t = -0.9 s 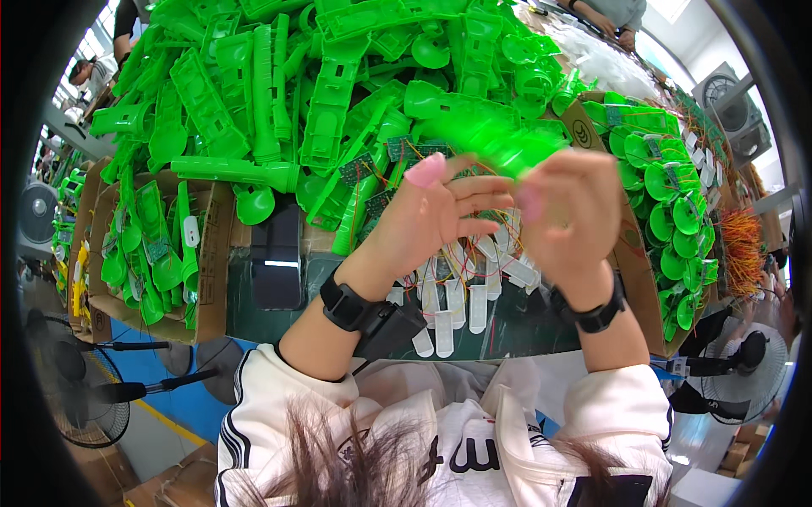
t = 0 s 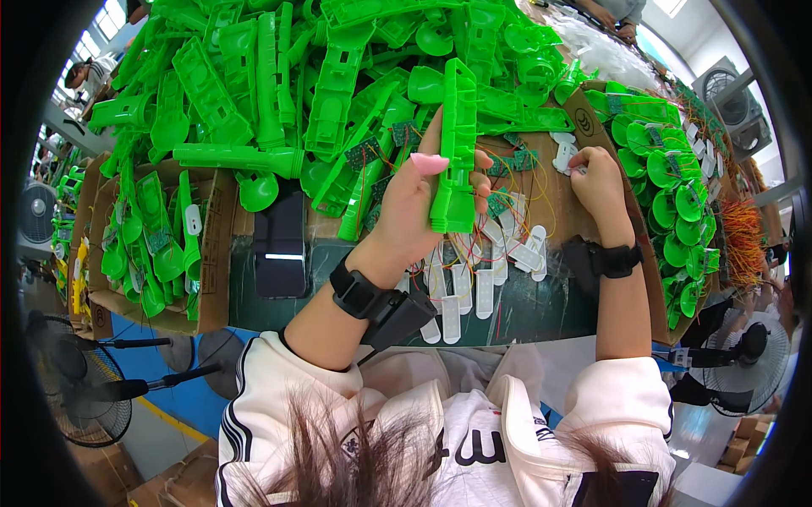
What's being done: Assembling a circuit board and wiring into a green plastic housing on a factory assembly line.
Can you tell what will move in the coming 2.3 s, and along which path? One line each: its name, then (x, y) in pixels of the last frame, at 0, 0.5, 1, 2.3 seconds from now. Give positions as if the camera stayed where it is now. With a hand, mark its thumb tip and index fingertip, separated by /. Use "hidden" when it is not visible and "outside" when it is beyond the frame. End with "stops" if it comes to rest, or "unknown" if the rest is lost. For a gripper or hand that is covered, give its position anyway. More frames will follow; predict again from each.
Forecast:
green plastic flashlight housing: (455, 146) (454, 151) (463, 157) (422, 146)
white oval plastic switch piece: (575, 161) (513, 155) (483, 183) (420, 144)
small green circuit board with wires: (523, 160) (523, 160) (523, 160) (565, 153)
left hand: (440, 158)/(462, 114) (439, 166)/(440, 109) (453, 174)/(450, 112) (447, 160)/(445, 116)
right hand: (577, 167)/(576, 164) (531, 154)/(521, 142) (496, 188)/(484, 172) (571, 159)/(575, 164)

